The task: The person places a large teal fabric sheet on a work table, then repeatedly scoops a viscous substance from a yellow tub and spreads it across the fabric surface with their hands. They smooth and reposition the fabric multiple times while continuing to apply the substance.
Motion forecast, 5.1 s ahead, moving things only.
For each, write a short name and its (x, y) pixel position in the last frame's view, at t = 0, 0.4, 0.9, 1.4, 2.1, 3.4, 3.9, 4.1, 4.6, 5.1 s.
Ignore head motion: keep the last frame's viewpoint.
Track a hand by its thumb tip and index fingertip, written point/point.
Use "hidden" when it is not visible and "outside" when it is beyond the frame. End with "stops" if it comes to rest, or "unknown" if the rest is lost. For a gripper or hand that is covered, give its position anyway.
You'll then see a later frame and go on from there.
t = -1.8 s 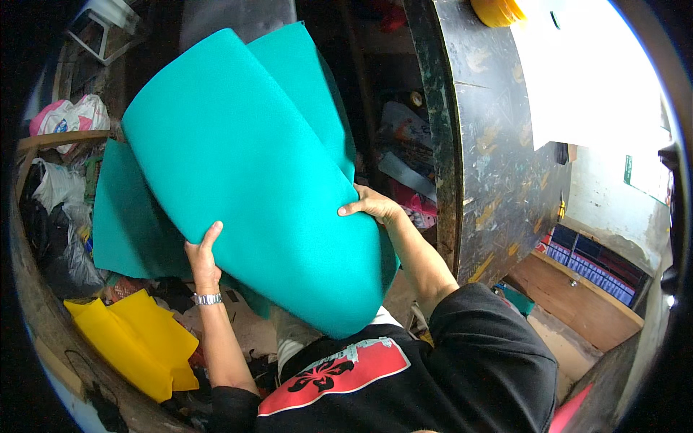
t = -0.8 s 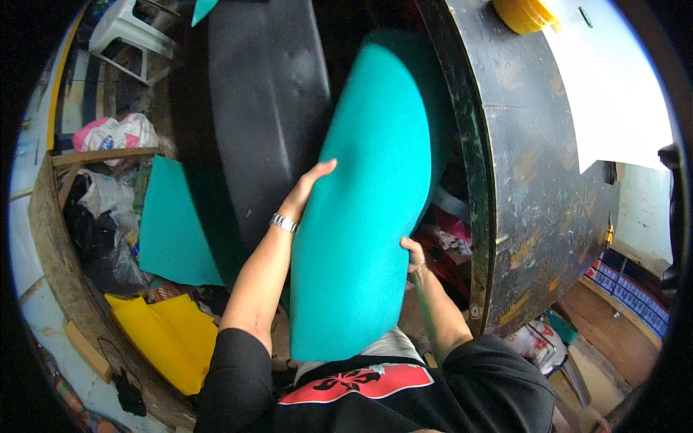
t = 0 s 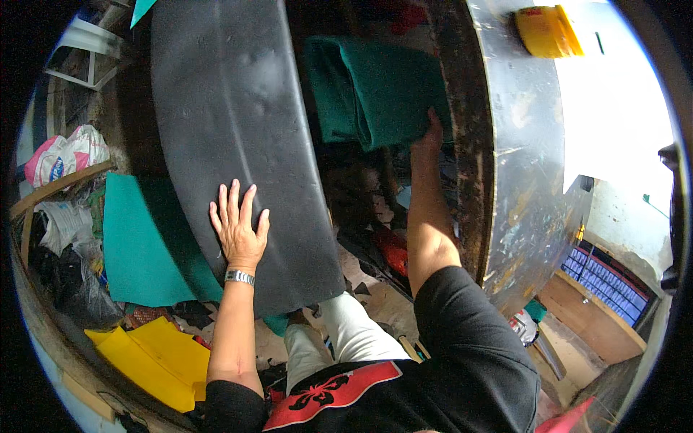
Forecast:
folded teal fabric bundle: (377, 92) (398, 72) (408, 63) (408, 63) (408, 63) hidden hidden hidden hidden hidden
large teal fabric sheet: (157, 244) (157, 244) (157, 244) (157, 244) (182, 313) (479, 306) (491, 261) (494, 257) (497, 253) hidden
left hand: (264, 210)/(250, 186) (268, 206)/(259, 185) (213, 271)/(206, 264) (270, 265)/(242, 252) (258, 376)/(253, 375) (476, 320)/(497, 297) (492, 292)/(507, 269) (493, 285)/(508, 263) (497, 275)/(508, 255) unknown
right hand: (434, 105)/(426, 102) (414, 92)/(404, 101) (376, 217)/(373, 204) (333, 325)/(333, 321) (318, 347)/(310, 330) (566, 247)/(589, 244) (531, 235)/(543, 220) (539, 227)/(553, 216) (546, 232)/(551, 225) (574, 214)/(581, 209)

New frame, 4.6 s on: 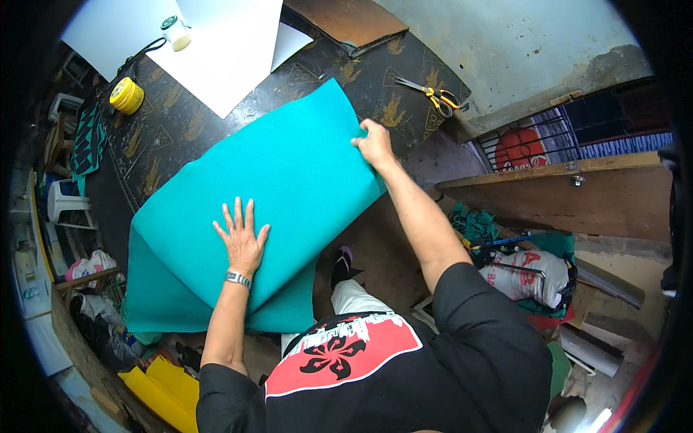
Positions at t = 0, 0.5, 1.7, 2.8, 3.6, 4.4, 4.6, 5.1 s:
large teal fabric sheet: (260, 206) hidden (282, 174) (282, 174) (282, 174) (292, 186) (300, 190) (287, 204)
yellow-handled scissors: (433, 95) (439, 99) (249, 137) (197, 121) stops
right hand: (353, 141)/(361, 127) (399, 88)/(402, 73) (232, 125)/(238, 120) (257, 204)/(248, 192) (331, 160)/(287, 169) (407, 131)/(420, 129) (428, 127)/(439, 129) (322, 139)/(329, 110)

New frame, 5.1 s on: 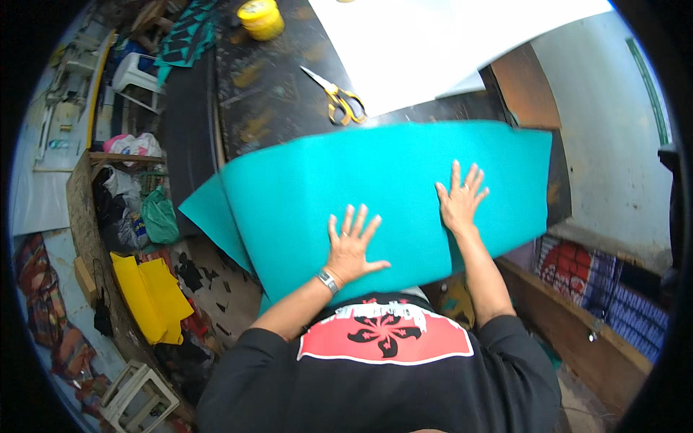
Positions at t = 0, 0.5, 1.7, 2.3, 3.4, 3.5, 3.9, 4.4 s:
large teal fabric sheet: (363, 200) (373, 220) stops
yellow tub: (263, 23) (263, 23) (263, 23) (264, 32) (478, 100) (476, 97) (473, 102) (473, 102)
yellow tub lid: (257, 10) (257, 10) (257, 10) (259, 16) (487, 86) (484, 84) (476, 79) (480, 80)
left hand: (386, 263)/(377, 219) (359, 194)/(347, 163) (353, 191)/(346, 164) (354, 190)/(345, 163) (343, 197)/(329, 167) (342, 195)/(329, 167) (454, 178)/(451, 142) (470, 156)/(451, 114)
right hand: (441, 186)/(461, 163) (260, 40)/outside (322, 47)/(343, 12) (256, 39)/outside (461, 101)/(513, 87) (460, 102)/(513, 86) (455, 85)/(475, 64) (462, 83)/(468, 68)

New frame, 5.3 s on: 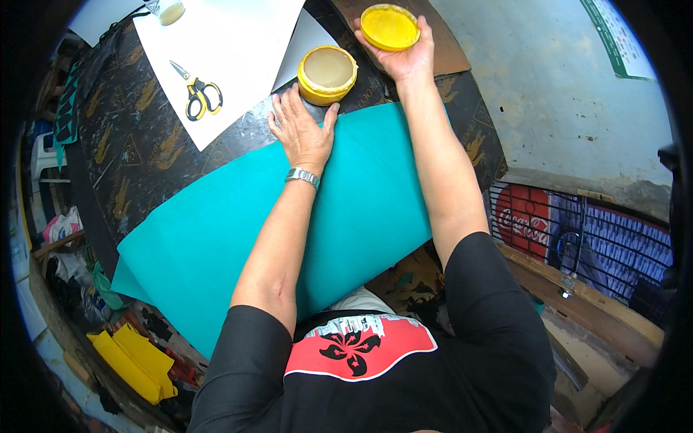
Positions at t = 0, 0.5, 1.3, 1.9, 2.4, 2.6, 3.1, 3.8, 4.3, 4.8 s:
large teal fabric sheet: (309, 222) (309, 222) (309, 222) (320, 217) (326, 216) (326, 216) (309, 210) (286, 222) stops
yellow tub lid: (390, 27) (403, 36) (409, 46) stops
left hand: (335, 107)/(293, 86) (294, 178)/(270, 147) (293, 174)/(267, 150) (286, 173)/(261, 149) (283, 172)/(258, 149) (281, 173)/(258, 150) (257, 176)/(241, 161) (184, 228)/(164, 207) (194, 241)/(161, 220) (199, 241)/(163, 222)
right hand: (421, 19)/(391, 10) (405, 22)/(427, 2) (321, 45)/(362, 59) (455, 131)/(427, 125) (399, 138)/(429, 113) (408, 124)/(434, 99) (375, 143)/(390, 104) (282, 187)/(292, 136) (225, 219)/(242, 167) (267, 189)/(294, 139)

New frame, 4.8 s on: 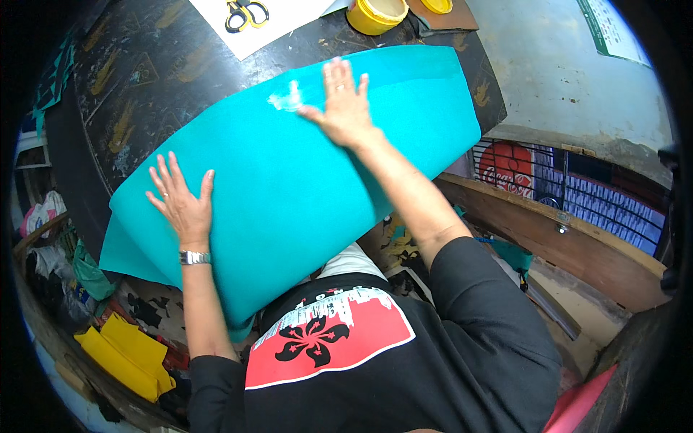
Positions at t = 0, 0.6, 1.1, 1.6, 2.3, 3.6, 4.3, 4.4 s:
left hand: (216, 172)/(174, 150) (295, 195)/(250, 161) (294, 195)/(249, 161) unknown
right hand: (299, 111)/(330, 64) (301, 96)/(333, 58) (271, 131)/(278, 93) outside/(394, 5) (449, 87)/(451, 75) (312, 47)/(306, 37) (358, 20)/(380, 48) (358, 37)/(371, 73)

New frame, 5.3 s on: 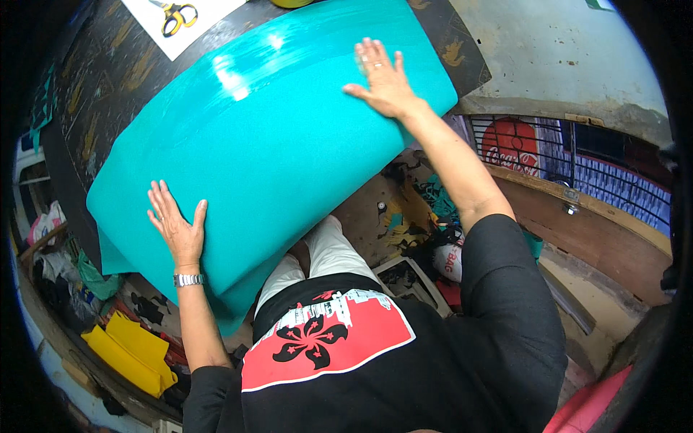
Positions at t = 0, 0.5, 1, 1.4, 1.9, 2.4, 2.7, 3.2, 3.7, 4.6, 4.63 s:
left hand: (204, 202)/(157, 186) (190, 225)/(144, 231) (194, 217)/(152, 214) (190, 219)/(150, 217) (177, 225)/(142, 220) (175, 224)/(143, 220) (147, 265)/(131, 252) (152, 253)/(133, 243) (154, 247)/(137, 238) stops
right hand: (342, 90)/(358, 44) (149, 244)/(135, 196) outside outside (426, 87)/(430, 69) (300, 153)/(308, 98) (173, 261)/(156, 222) (226, 164)/(247, 108) outside (359, 60)/(332, 101) (394, 74)/(352, 105)

